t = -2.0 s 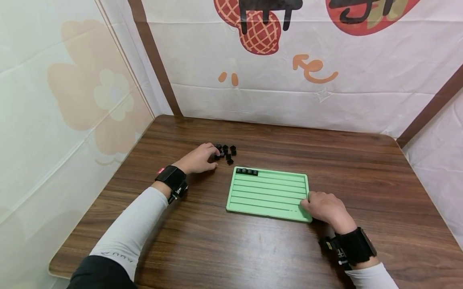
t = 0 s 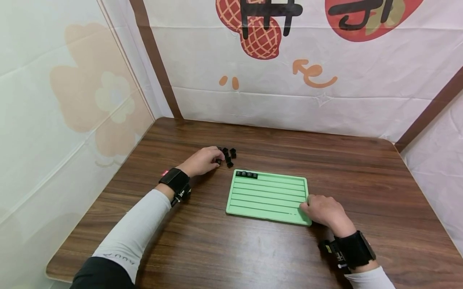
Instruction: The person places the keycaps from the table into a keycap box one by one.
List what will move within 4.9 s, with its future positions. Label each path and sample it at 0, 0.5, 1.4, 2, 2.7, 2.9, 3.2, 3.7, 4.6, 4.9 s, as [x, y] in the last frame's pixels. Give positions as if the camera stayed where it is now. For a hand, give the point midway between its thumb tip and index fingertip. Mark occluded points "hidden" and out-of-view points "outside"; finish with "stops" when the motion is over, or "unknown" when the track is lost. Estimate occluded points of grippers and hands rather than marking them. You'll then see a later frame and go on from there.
black keycap: [218, 161] [218, 158] [220, 159] [228, 160] [242, 161] [249, 163] [256, 167] [260, 172] stops
left hand: [212, 163] [212, 160] [215, 163] [222, 163] [237, 164] [243, 166] [250, 170] [254, 176] stops

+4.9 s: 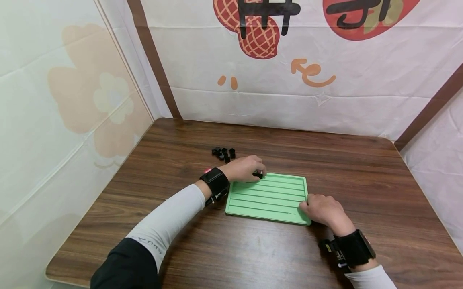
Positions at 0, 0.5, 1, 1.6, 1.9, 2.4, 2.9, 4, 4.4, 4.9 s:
left hand: [252, 179] [246, 172] [230, 165] [213, 159] [209, 157] [208, 154] [206, 152] [205, 155] [210, 155] [215, 153]

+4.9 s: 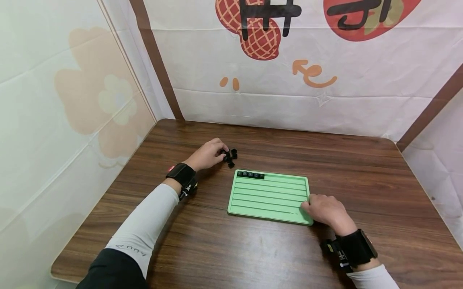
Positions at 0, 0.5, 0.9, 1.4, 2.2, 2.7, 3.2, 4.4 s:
black keycap: [223, 152] [235, 157] [248, 161] [260, 169] [267, 173] [267, 175] stops
left hand: [217, 153] [230, 159] [241, 164] [252, 170] [261, 178] [260, 178] [260, 179] [250, 172]

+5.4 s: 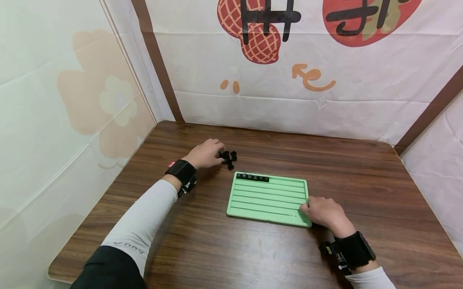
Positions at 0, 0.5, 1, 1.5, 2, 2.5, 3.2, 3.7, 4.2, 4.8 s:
black keycap: [220, 153] [219, 152] [221, 150] [222, 150] [225, 148] [229, 150] [241, 155] [253, 159] [257, 161] [265, 168]
left hand: [215, 156] [211, 153] [215, 152] [215, 153] [219, 150] [223, 151] [237, 158] [246, 162] [250, 164] [258, 173]

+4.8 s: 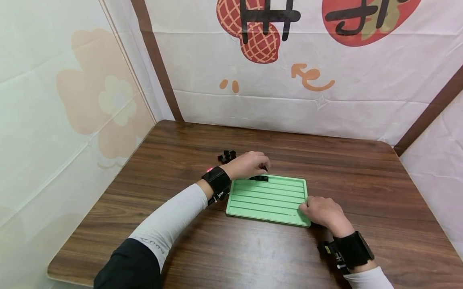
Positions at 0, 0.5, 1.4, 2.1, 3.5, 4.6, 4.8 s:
black keycap: [264, 168] [271, 174] [271, 177] stops
left hand: [257, 172] [265, 178] [264, 180] [263, 181] [219, 160] [214, 159] [213, 159]

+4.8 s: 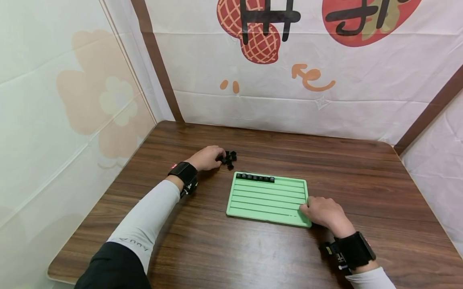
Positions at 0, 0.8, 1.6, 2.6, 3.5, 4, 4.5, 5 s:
black keycap: [218, 158] [217, 156] [227, 155] [246, 158] [267, 165] [277, 172] [279, 178] [278, 178]
left hand: [214, 159] [211, 158] [221, 158] [240, 162] [260, 168] [271, 175] [272, 181] [271, 181]

